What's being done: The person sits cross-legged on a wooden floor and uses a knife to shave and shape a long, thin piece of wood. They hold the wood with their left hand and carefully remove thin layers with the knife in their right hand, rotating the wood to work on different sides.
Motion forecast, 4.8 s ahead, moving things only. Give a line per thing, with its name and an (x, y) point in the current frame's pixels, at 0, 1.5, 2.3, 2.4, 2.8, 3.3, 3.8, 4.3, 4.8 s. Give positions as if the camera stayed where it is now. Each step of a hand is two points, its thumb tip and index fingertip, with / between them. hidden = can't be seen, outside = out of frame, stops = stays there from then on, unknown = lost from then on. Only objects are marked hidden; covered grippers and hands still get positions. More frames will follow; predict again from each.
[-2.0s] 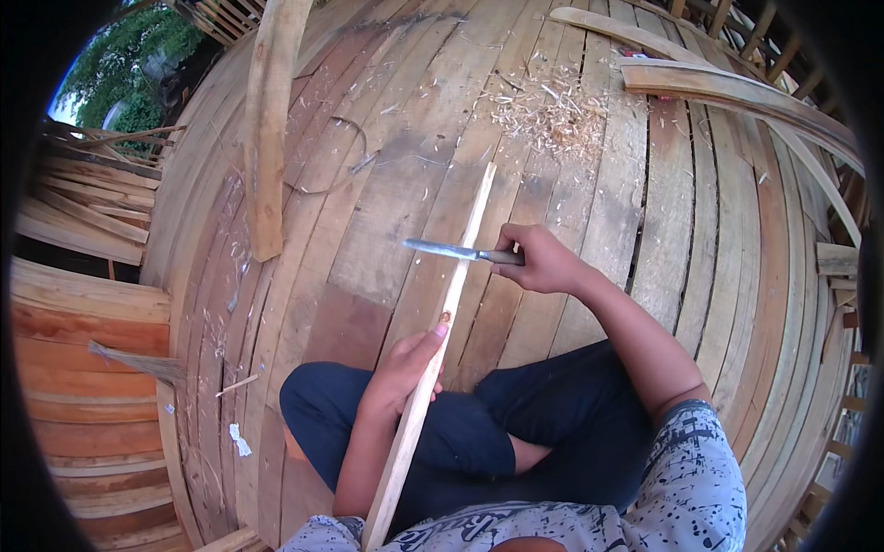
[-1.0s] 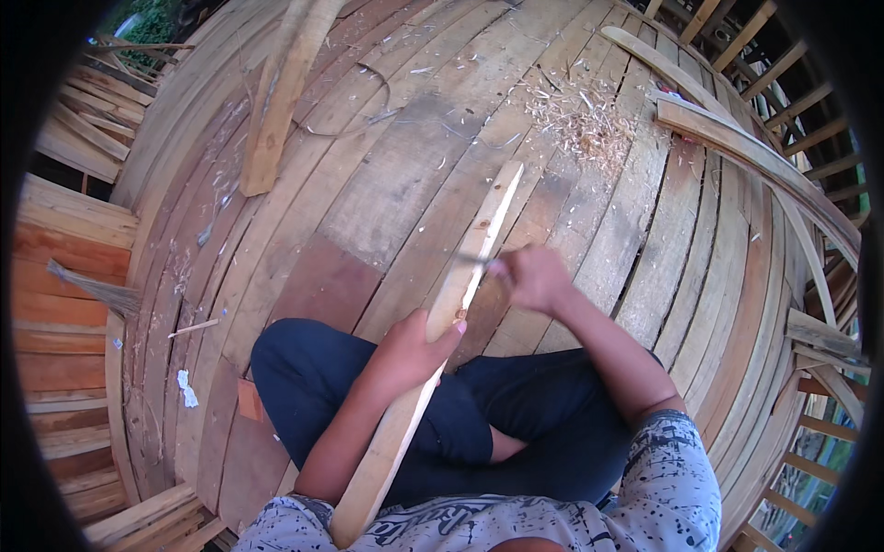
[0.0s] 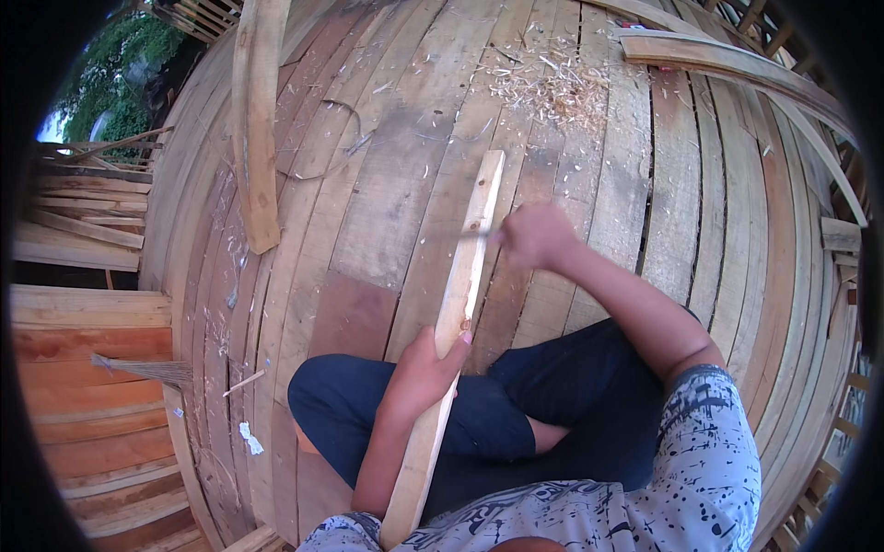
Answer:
long tapered pale wooden strip: (445, 353) (447, 346) (452, 344) (444, 347) (448, 340) (436, 335) (444, 342) (434, 343) (444, 348)
knife with dark handle: (481, 235) (484, 239) (488, 236) (460, 278) (483, 236) (479, 225) (462, 257) (448, 271) (475, 250)
left hand: (468, 334)/(450, 345) (466, 327)/(453, 344) (467, 329)/(452, 353) (458, 327)/(450, 352) (448, 315)/(460, 338) (423, 310)/(455, 339) (437, 319)/(457, 350) (427, 314)/(443, 353) (450, 325)/(453, 358)
right hand: (509, 248)/(518, 239) (507, 241)/(528, 243) (510, 235)/(531, 242) (483, 273)/(505, 273) (500, 245)/(520, 248) (487, 243)/(513, 247) (475, 251)/(502, 255) (473, 273)/(501, 267) (508, 226)/(526, 232)

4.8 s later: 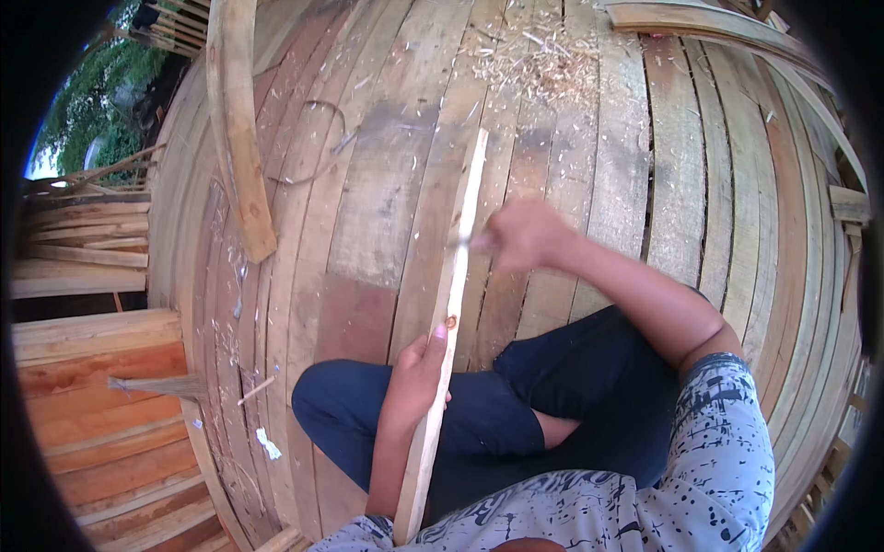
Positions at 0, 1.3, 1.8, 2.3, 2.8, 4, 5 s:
long tapered pale wooden strip: (441, 348) (446, 353) (452, 356) (454, 356) (456, 354) (459, 381) (460, 365)
knife with dark handle: (467, 243) (458, 253) (469, 228) (486, 199) (554, 133) (463, 279) (470, 268)
left hand: (443, 325)/(451, 357) (454, 330)/(449, 358) (457, 335)/(449, 352) (459, 336)/(449, 353) (474, 347)/(471, 365) (452, 327)/(474, 355) (464, 319)/(476, 331)
right hand: (498, 215)/(519, 218) (485, 233)/(511, 226) (487, 224)/(510, 221) (493, 198)/(519, 200) (564, 136)/(584, 149) (486, 255)/(509, 266) (481, 240)/(511, 248)

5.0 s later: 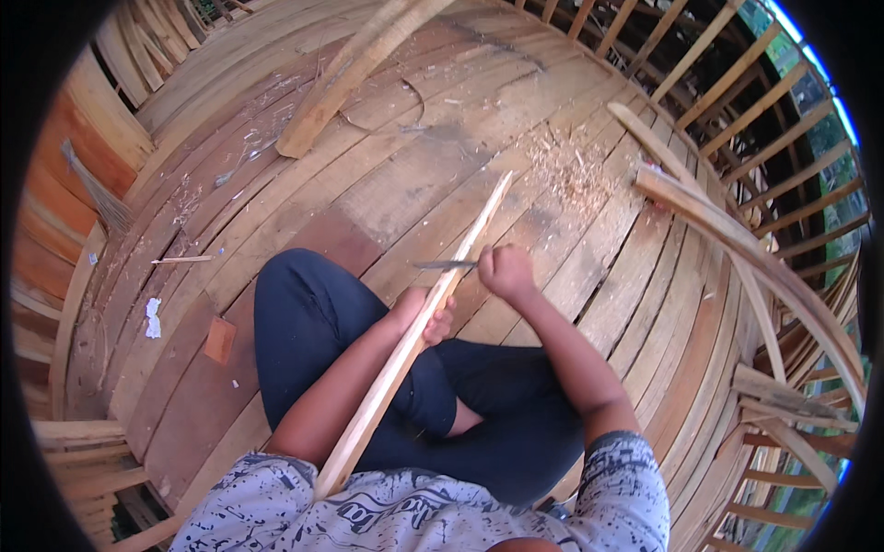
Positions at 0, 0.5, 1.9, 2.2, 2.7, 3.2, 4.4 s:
long tapered pale wooden strip: (418, 324) (427, 312) (440, 301) (446, 305) (446, 291) (421, 253) (395, 42)
knife with dark handle: (460, 264) (446, 268) (533, 220) (541, 222) (491, 214) (601, 242) (577, 216)
left hand: (443, 291)/(449, 303) (440, 276)/(450, 303) (440, 300)/(447, 315) (443, 305)/(451, 320) (452, 282)/(454, 304) (445, 252)/(426, 262) (436, 112)/(437, 109)
right hand: (484, 247)/(494, 267) (476, 256)/(484, 271) (533, 230)/(537, 245) (545, 229)/(543, 248) (521, 216)/(521, 233) (607, 236)/(599, 252) (540, 214)/(556, 208)

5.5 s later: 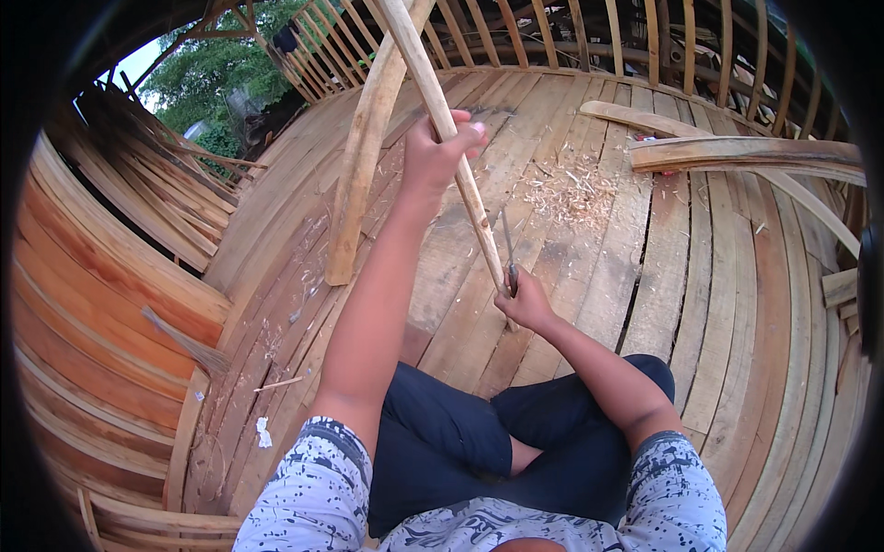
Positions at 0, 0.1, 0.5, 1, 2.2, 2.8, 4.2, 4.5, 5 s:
long tapered pale wooden strip: (445, 127) (436, 129) (405, 140) (396, 141) (374, 208) (386, 196) (388, 234) (399, 226) (415, 214)
knife with dark handle: (511, 259) (507, 258) (499, 239) (483, 251) (471, 272) (502, 281) (472, 278) (497, 280) (502, 280)
left hand: (478, 132)/(465, 121) (464, 135)/(452, 127) (425, 137)/(423, 146) (416, 133)/(409, 132) (375, 178)/(372, 187) (399, 178)/(389, 180) (396, 206)/(396, 218) (407, 204)/(408, 214) (411, 202)/(409, 212)
right hand: (500, 297)/(506, 281) (497, 295)/(507, 282) (510, 261)/(516, 266) (490, 267)/(494, 267) (492, 282)/(495, 298) (496, 287)/(498, 300) (505, 280)/(506, 297) stops

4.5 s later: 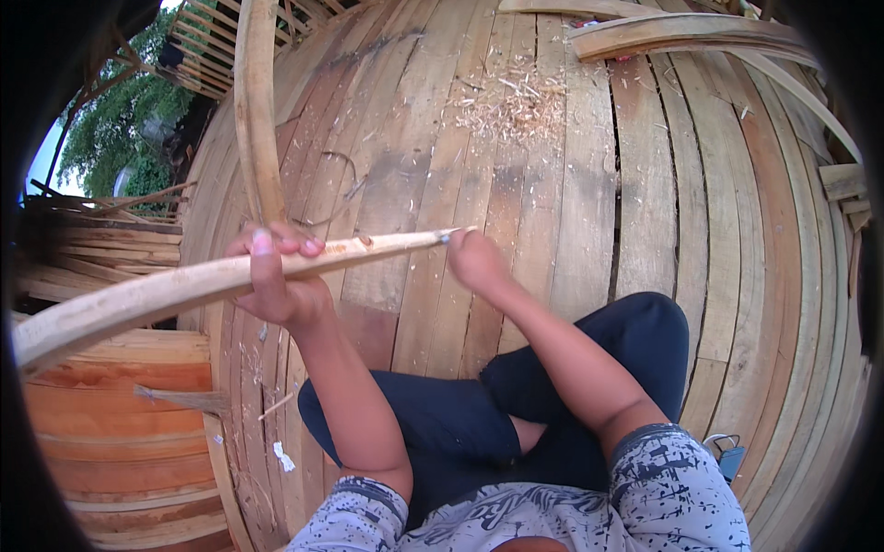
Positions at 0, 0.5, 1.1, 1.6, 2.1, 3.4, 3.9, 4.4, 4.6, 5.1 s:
long tapered pale wooden strip: (262, 270) (274, 245) (261, 282) (260, 299) (263, 302) (265, 261) (269, 240) (261, 233) (258, 238) (253, 259)
knife with dark handle: (443, 239) (449, 239) (410, 247) (421, 249) (453, 239) (436, 238) (459, 241) (432, 228) (448, 223) (447, 230)
left hand: (260, 235)/(269, 245) (259, 235)/(268, 243) (236, 260)/(249, 269) (240, 277)/(259, 289) (236, 285)/(253, 296) (233, 245)/(249, 258) (254, 223)/(264, 231) (245, 197)/(258, 209) (237, 204)/(247, 212) (234, 225)/(238, 238)
right hand: (456, 234)/(460, 252) (455, 238)/(457, 254) (444, 234)/(453, 260) (442, 239)/(449, 266) (455, 238)/(460, 253) (436, 232)/(442, 253) (461, 239)/(466, 249) (444, 232)/(456, 254) (438, 234)/(453, 262) (440, 233)/(447, 260)

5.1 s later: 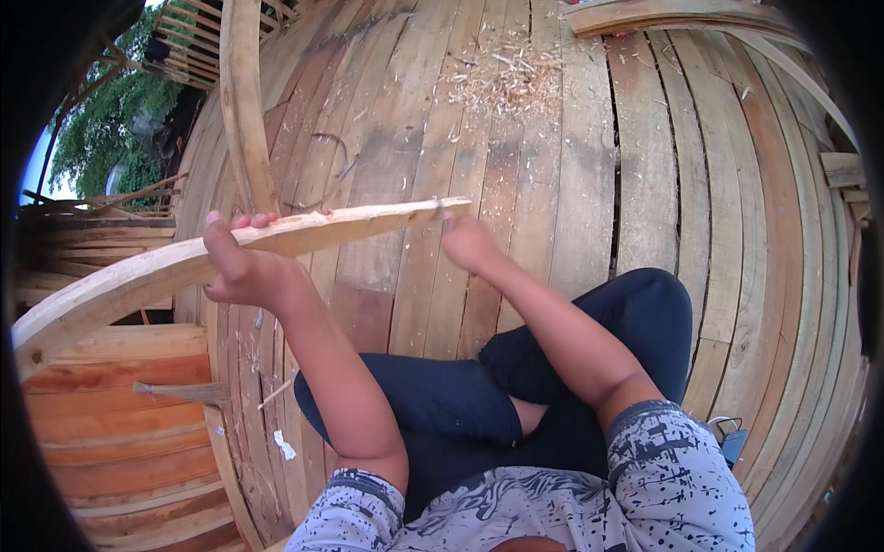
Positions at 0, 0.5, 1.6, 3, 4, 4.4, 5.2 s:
long tapered pale wooden strip: (238, 246) (242, 232) (253, 178) (229, 208) (240, 230) (237, 230) (244, 213)
knife with dark handle: (441, 207) (433, 203) (462, 205) (429, 206) (436, 203) (446, 204) (460, 204)
left hand: (216, 211)/(222, 225) (215, 197)/(229, 209) (221, 166)/(234, 176) (215, 168)/(224, 177) (215, 193)/(226, 209) (211, 195)/(223, 207) (228, 171)/(236, 184)
right hand: (433, 210)/(442, 238) (432, 203)/(437, 229) (442, 212)/(448, 239) (441, 208)/(446, 235) (428, 203)/(435, 230) (439, 205)/(445, 233) (450, 203)/(453, 225)

